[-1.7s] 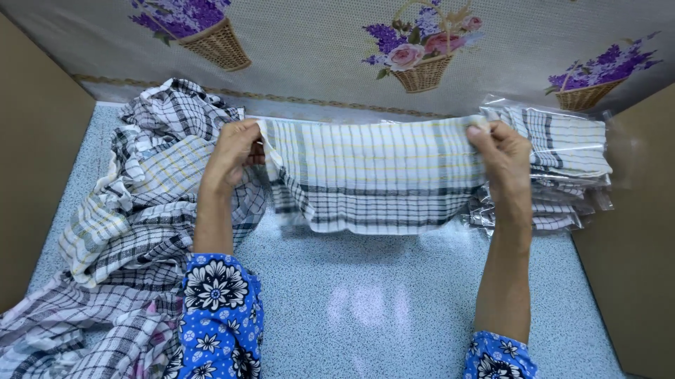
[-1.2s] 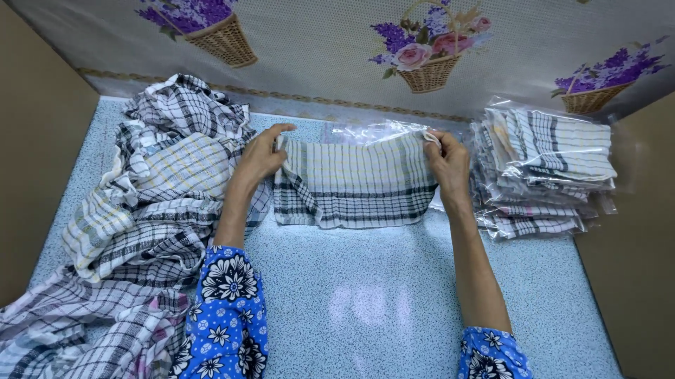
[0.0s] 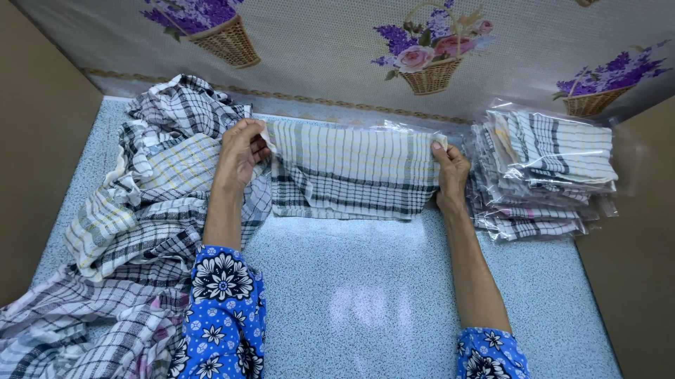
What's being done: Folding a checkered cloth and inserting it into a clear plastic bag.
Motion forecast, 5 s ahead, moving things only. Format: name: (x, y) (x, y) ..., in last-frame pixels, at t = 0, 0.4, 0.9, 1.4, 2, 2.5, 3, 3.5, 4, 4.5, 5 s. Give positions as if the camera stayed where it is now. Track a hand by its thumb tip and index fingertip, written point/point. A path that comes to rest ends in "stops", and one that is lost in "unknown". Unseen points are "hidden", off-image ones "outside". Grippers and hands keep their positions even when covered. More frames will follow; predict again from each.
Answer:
white checkered cloth: (353, 171) (354, 173) (350, 176) (349, 175) (352, 174) (351, 172) (340, 173) (335, 173) (333, 173) stops
left hand: (263, 126)/(263, 126) (263, 133)/(264, 136) (357, 183)/(359, 157) (326, 155)/(311, 136) (321, 151)/(305, 132) stops
right hand: (438, 144)/(437, 146) (434, 145)/(439, 138) (357, 165)/(358, 139) (376, 162)/(390, 143) (406, 158)/(416, 141) (422, 160)/(423, 145) (389, 154)/(390, 139) (394, 158)/(383, 144) (371, 146)/(366, 136) (389, 149)/(382, 143) (366, 186)/(365, 180)

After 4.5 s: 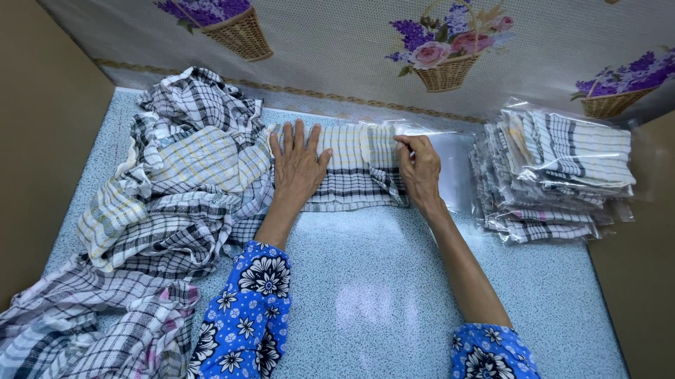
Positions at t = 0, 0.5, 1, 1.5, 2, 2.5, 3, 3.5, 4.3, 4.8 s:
white checkered cloth: (341, 168) (338, 167) (338, 168) (334, 167) (332, 168) (340, 167) (350, 183) (354, 183) (359, 181) (351, 181)
left hand: (332, 149)/(317, 128) (332, 148)/(317, 127) (332, 150)/(316, 128) (313, 146)/(307, 127) (275, 130)/(264, 125) (293, 134)/(293, 128) (369, 150)/(360, 128) (370, 155)/(368, 128) (353, 138)/(374, 129) (355, 148)/(363, 137)
right hand: (401, 147)/(394, 140) (376, 183)/(375, 178) (383, 145)/(376, 125) (348, 171)/(356, 144) (391, 143)/(390, 128) (388, 139)/(391, 140) (369, 153)/(373, 154) (379, 150)/(374, 148) (379, 149)/(374, 144) (368, 154)/(366, 144)

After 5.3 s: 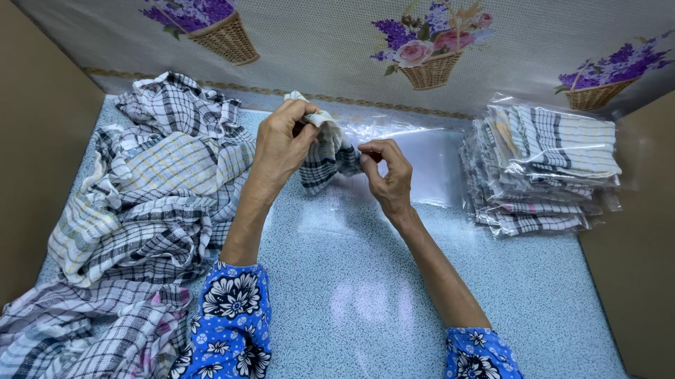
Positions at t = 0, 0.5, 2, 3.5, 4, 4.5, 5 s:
white checkered cloth: (325, 151) (334, 161) (327, 190) (388, 180) (389, 179) (379, 188) (382, 194)
left hand: (320, 120)/(320, 116) (338, 134)/(343, 127) (345, 147)/(350, 139) (356, 168)/(372, 166) (369, 198)/(364, 189) (394, 226)/(385, 205) (430, 283)/(425, 245)
right hand: (364, 153)/(360, 146) (341, 165)/(346, 165) (340, 182)/(344, 139) (536, 281)/(570, 269) (458, 212)/(450, 195) (406, 168)/(400, 167) (394, 163)/(384, 156)

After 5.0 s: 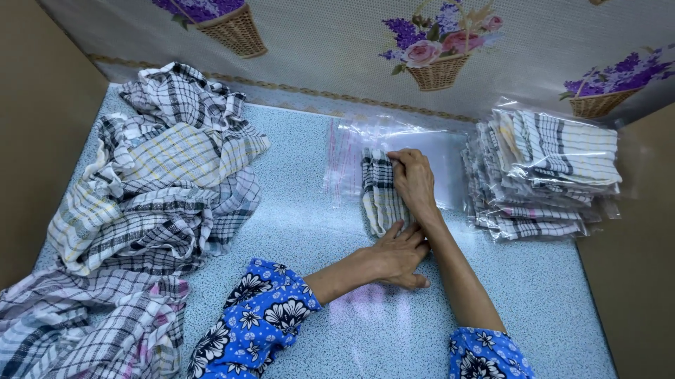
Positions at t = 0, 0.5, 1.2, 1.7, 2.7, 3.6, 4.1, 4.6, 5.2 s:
white checkered cloth: (386, 194) (389, 197) (402, 197) (381, 212) (378, 214) (370, 214) stops
clear plastic bag: (395, 149) (395, 149) (395, 149) (406, 160) (405, 154) (378, 136) (389, 141) (377, 152) (378, 152)
left hand: (432, 284)/(427, 246) (350, 164)/(351, 159) (348, 161)/(350, 150) (353, 160)/(359, 146) (374, 130)/(373, 130) (334, 135)/(334, 134) (384, 165)/(392, 179) (371, 161)/(359, 131) (376, 165)/(369, 132)
right hand: (399, 163)/(389, 156) (385, 168)/(387, 157) (369, 180)/(378, 153) (339, 208)/(345, 176) (337, 211)/(339, 180) (371, 177)/(373, 157) (378, 176)/(388, 152) (377, 171)/(376, 182) (374, 175)/(370, 172)

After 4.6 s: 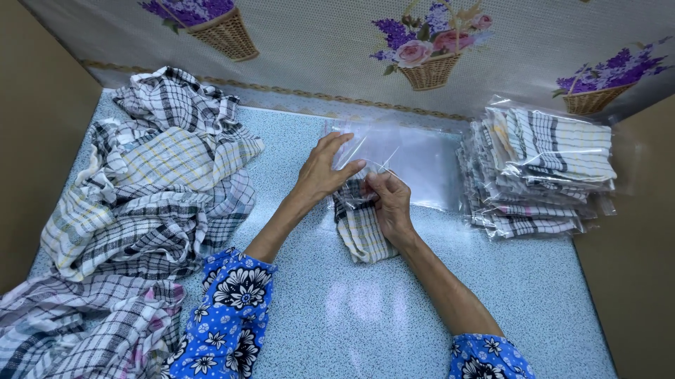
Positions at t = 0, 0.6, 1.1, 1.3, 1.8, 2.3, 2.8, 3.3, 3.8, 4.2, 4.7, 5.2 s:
clear plastic bag: (364, 156) (363, 156) (337, 147) (325, 143) (323, 136) (327, 138) (331, 140) (302, 132) (300, 130) (314, 131) (334, 139) (332, 142)
left hand: (364, 163)/(352, 133) (369, 167)/(362, 134) (272, 109)/(290, 110) (286, 116)/(268, 101) (337, 168)/(336, 159) (343, 166)/(341, 166) (349, 167)/(347, 166) (349, 162)/(346, 156) (331, 163)/(329, 156) (335, 156)/(336, 157) (345, 157)/(346, 158) (339, 152)/(340, 154)
right hand: (371, 173)/(370, 184) (367, 177)/(363, 174) (366, 177)/(357, 175) (367, 180)/(355, 173) (377, 177)/(369, 179) (370, 173)/(368, 159) (375, 175)/(374, 172) (373, 180)/(366, 169) (373, 182)/(363, 178) (373, 172)/(374, 157) (375, 167)/(370, 170) (373, 174)/(370, 173)

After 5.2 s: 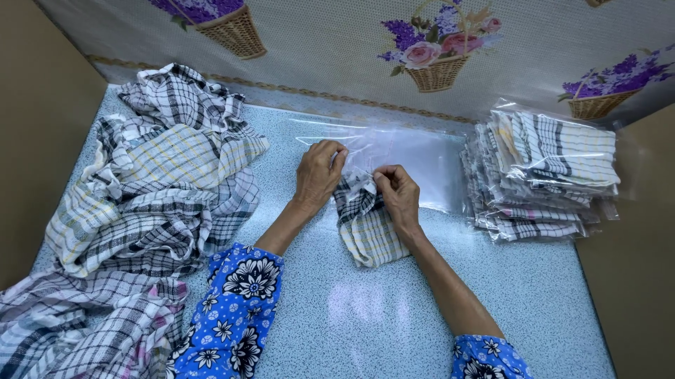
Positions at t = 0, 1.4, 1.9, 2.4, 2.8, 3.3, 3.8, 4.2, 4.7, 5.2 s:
white checkered cloth: (371, 218) (379, 207) (371, 205) (391, 229) (373, 193) (385, 233) (376, 215) (369, 207) (356, 190) (347, 180)
clear plastic bag: (337, 142) (327, 148) (323, 147) (356, 174) (347, 166) (357, 188) (355, 181) (355, 179) (354, 179) (348, 178)
left hand: (344, 152)/(345, 154) (348, 169)/(346, 171) (347, 164)/(343, 166) (389, 190)/(382, 183) (393, 193)/(384, 173) (333, 160)/(334, 144) (319, 150)/(309, 132) (317, 149)/(310, 132) (313, 141)/(310, 132) (304, 136)/(307, 133)
right hand: (378, 175)/(375, 173) (368, 198)/(358, 182) (348, 190)/(333, 180) (348, 206)/(348, 182) (345, 209)/(344, 184) (344, 226)/(334, 199) (355, 203)/(349, 188) (344, 206)/(336, 182) (329, 190)/(322, 165) (318, 180)/(312, 155)

